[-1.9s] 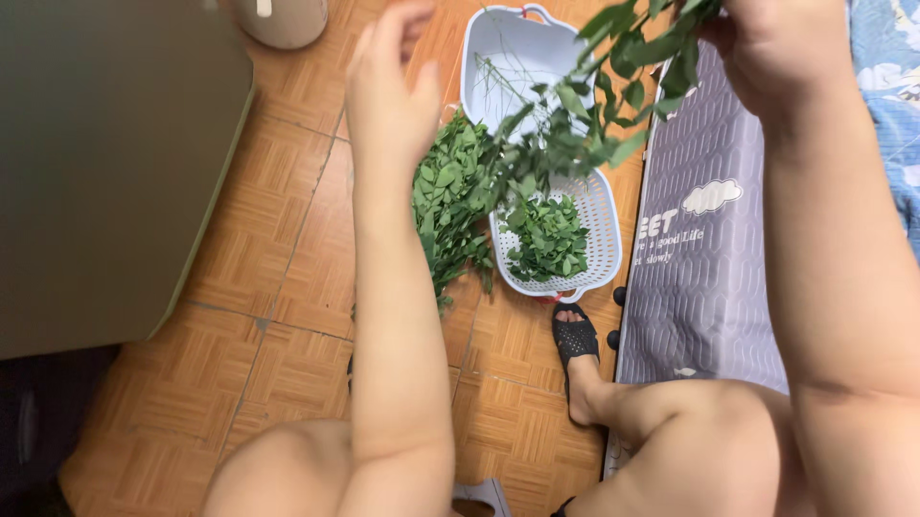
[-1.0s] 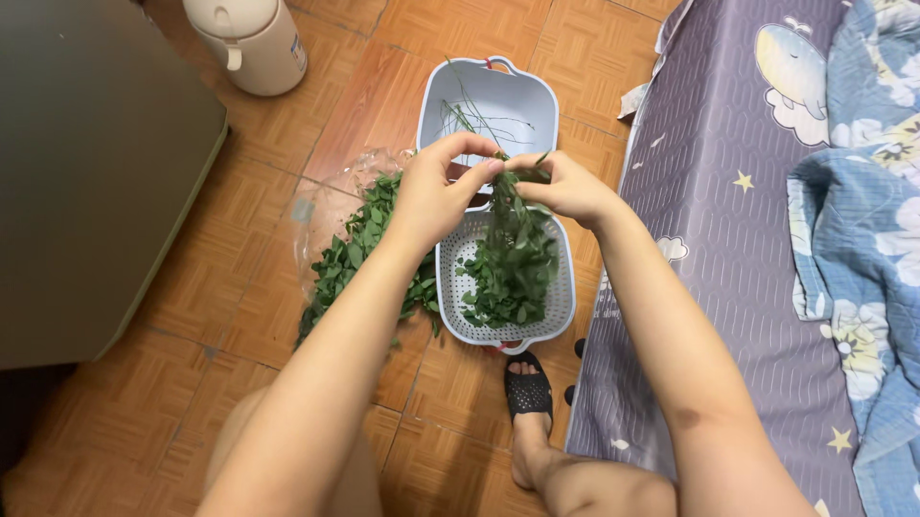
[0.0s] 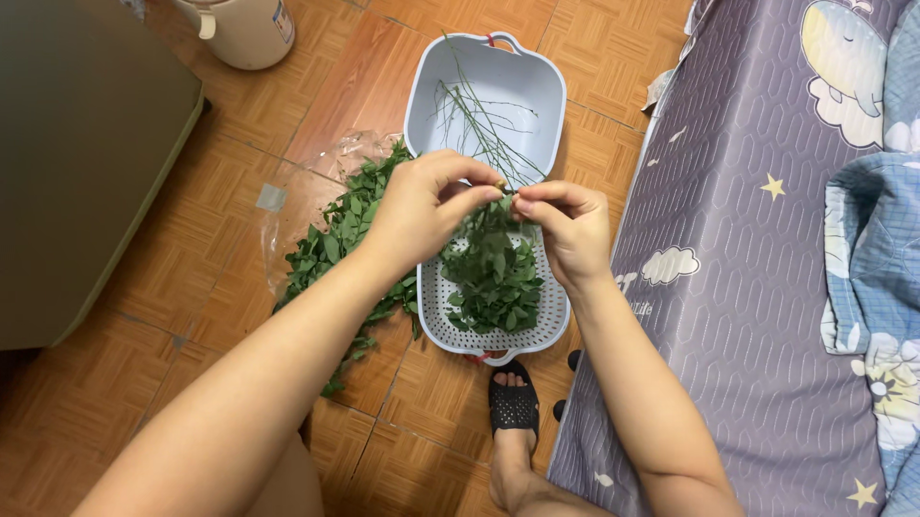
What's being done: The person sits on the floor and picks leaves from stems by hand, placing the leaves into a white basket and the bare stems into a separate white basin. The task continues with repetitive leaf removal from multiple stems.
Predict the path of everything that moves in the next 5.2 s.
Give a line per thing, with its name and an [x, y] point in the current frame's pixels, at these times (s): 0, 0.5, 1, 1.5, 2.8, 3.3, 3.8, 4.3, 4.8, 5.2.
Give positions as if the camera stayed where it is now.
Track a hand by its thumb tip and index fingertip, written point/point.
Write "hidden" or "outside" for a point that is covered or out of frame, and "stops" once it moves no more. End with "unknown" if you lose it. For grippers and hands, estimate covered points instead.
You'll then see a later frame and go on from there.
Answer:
leafy green stem: [489, 237] [489, 244] [483, 236] [486, 247] [470, 237] [468, 233] [456, 215] [466, 232] [474, 235] [467, 224]
left hand: [493, 198]/[493, 183] [494, 201]/[498, 187] [487, 186]/[488, 176] [486, 197]/[496, 179] [470, 162]/[472, 146] [465, 168]/[463, 153] [445, 143]/[442, 132] [479, 170]/[472, 160] [485, 177]/[481, 155] [472, 157]/[457, 149]
right hand: [524, 204]/[523, 190] [520, 197]/[510, 191] [519, 200]/[512, 187] [506, 208]/[505, 189] [476, 201]/[477, 184] [500, 201]/[491, 202] [523, 242]/[518, 240] [510, 211]/[501, 201] [490, 202]/[487, 191] [521, 209]/[518, 201]

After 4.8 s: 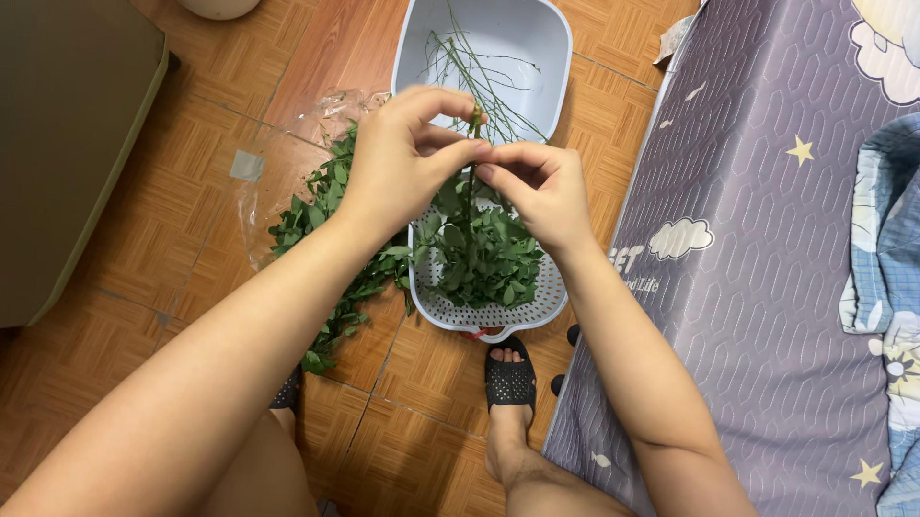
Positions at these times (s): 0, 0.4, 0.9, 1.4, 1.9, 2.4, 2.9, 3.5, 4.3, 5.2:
leafy green stem: [467, 208] [461, 195] [429, 202] [462, 217] [456, 220] [464, 218] [467, 193] [424, 171] [483, 186] [477, 192]
left hand: [476, 142]/[471, 116] [461, 120]/[444, 110] [452, 116]/[427, 114] [471, 133]/[441, 132] [472, 147]/[444, 140] [465, 141]/[463, 130] [440, 85]/[429, 75] [384, 65]/[371, 57] [449, 99]/[462, 92] [460, 133]/[452, 142]
right hand: [485, 170]/[482, 158] [521, 177]/[518, 167] [514, 210]/[509, 206] [468, 168]/[474, 148] [473, 168]/[477, 147] [476, 165]/[472, 157] [517, 179]/[516, 172] [519, 213]/[519, 211] [495, 166]/[483, 144] [506, 176]/[501, 166]

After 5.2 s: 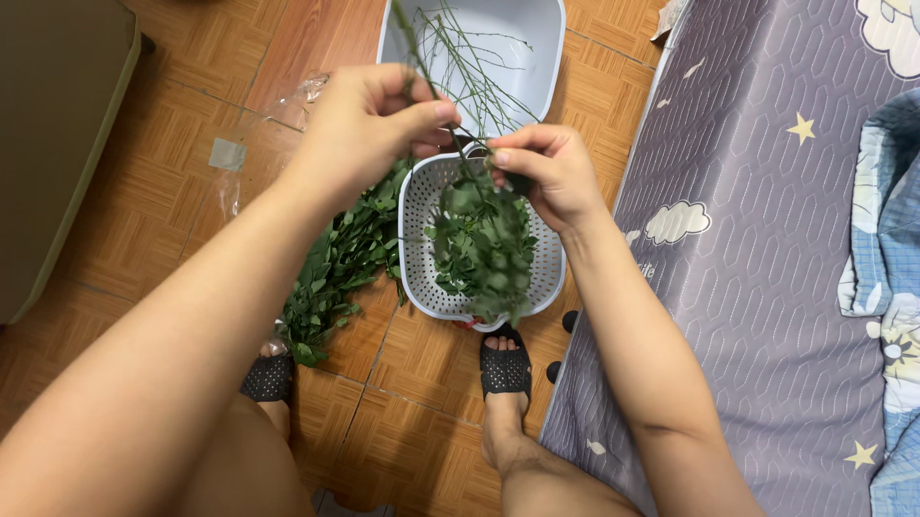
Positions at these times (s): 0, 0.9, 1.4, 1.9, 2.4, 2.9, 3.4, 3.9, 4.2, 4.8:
leafy green stem: [469, 175] [426, 156] [457, 176] [433, 184] [409, 160] [409, 171] [460, 187] [451, 188] [430, 170] [465, 166]
left hand: [448, 113]/[441, 123] [407, 70]/[391, 77] [458, 119]/[447, 97] [432, 103]/[433, 88] [366, 49]/[367, 41] [401, 85]/[400, 67] [461, 127]/[462, 108] [450, 114]/[450, 96] [427, 100]/[424, 83] [452, 108]/[452, 58]
right hand: [499, 158]/[494, 148] [498, 190]/[496, 181] [460, 151]/[462, 138] [483, 160]/[481, 153] [518, 180]/[514, 174] [503, 169]/[500, 165] [469, 149]/[465, 133] [477, 165]/[473, 154] [484, 172]/[470, 166] [477, 166]/[466, 155]

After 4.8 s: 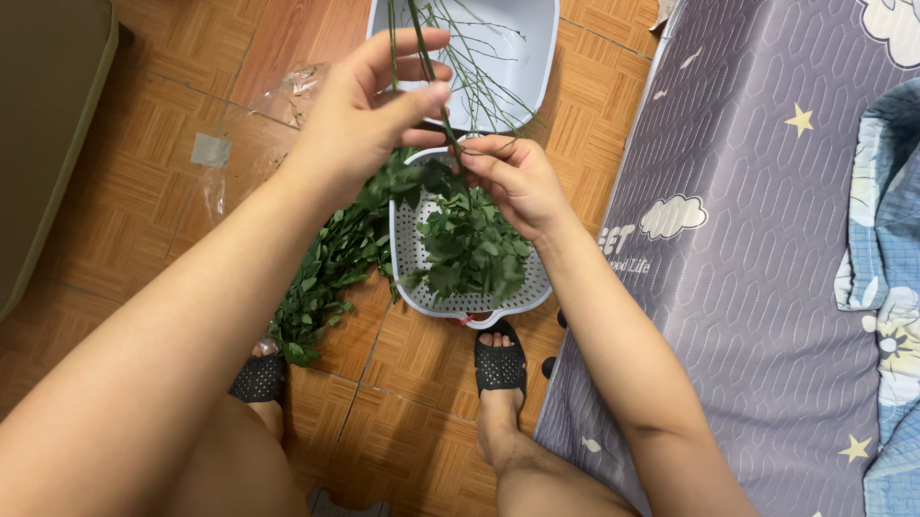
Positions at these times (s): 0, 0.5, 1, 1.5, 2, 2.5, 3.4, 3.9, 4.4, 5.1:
leafy green stem: [457, 158] [454, 162] [435, 172] [414, 170] [400, 167] [461, 163] [459, 161] [409, 134] [408, 158] [447, 146]
left hand: [443, 99]/[442, 46] [458, 153]/[458, 123] [438, 126]/[438, 112] [407, 97]/[407, 80] [397, 98]/[395, 78] [453, 122]/[458, 99] [466, 162]/[458, 155] [395, 86]/[392, 75] [411, 103]/[407, 96] [460, 134]/[442, 107]
right hand: [470, 157]/[459, 146] [475, 153]/[466, 148] [485, 173]/[475, 173] [498, 184]/[487, 181] [498, 206]/[497, 194] [481, 178]/[467, 152] [477, 175]/[474, 169] [503, 177]/[502, 173] [491, 177]/[483, 169] [464, 166]/[465, 154]

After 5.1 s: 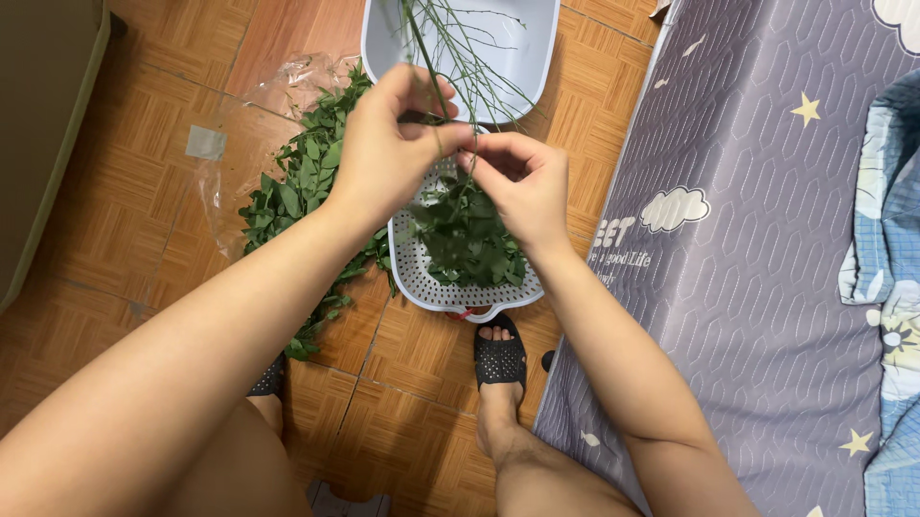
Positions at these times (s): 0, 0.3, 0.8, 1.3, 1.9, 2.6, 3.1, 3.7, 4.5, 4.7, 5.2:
leafy green stem: [447, 136] [446, 148] [418, 134] [409, 130] [458, 145] [409, 113] [399, 123] [463, 137] [443, 145] [397, 131] [388, 128]
left hand: [460, 125]/[441, 97] [446, 124]/[445, 81] [415, 98]/[405, 55] [388, 85]/[377, 37] [461, 130]/[447, 57] [415, 123]/[384, 19] [392, 121]/[369, 30] [466, 151]/[474, 78] [443, 149]/[453, 103] [385, 112]/[389, 61] [369, 106]/[370, 66]
right hand: [465, 157]/[465, 145] [472, 158]/[471, 148] [501, 166]/[495, 158] [487, 197]/[487, 187] [479, 171]/[472, 164] [504, 171]/[501, 163] [501, 198]/[502, 193] [486, 185]/[475, 160] [487, 184]/[491, 178] [503, 178]/[505, 169] [493, 209]/[492, 195]

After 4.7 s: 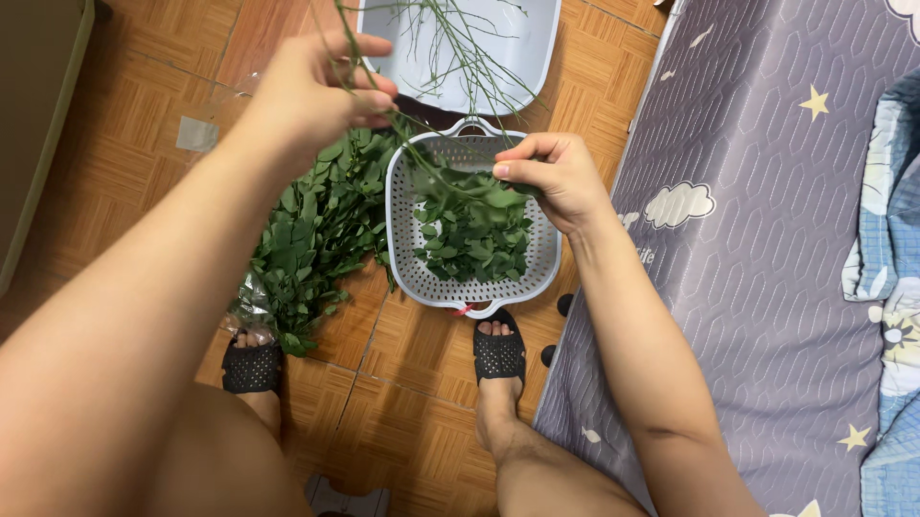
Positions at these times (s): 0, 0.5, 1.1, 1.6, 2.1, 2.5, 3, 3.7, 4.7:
leafy green stem: [395, 122] [385, 119] [445, 135] [446, 119] [352, 65] [407, 110] [440, 126] [376, 85] [374, 86]
left hand: [383, 103]/[387, 49] [366, 96]/[367, 55] [440, 145]/[453, 95] [460, 142]/[456, 119] [344, 49]/[340, 23] [411, 107]/[414, 79] [453, 141]/[449, 93] [396, 85]/[371, 57] [410, 122]/[393, 88]
right hand: [503, 171]/[505, 162] [493, 202]/[491, 188] [482, 178]/[458, 163] [477, 168]/[474, 158] [510, 154]/[509, 149] [481, 173]/[472, 163] [483, 170]/[477, 163] [481, 174]/[477, 167] [473, 163]/[468, 155]

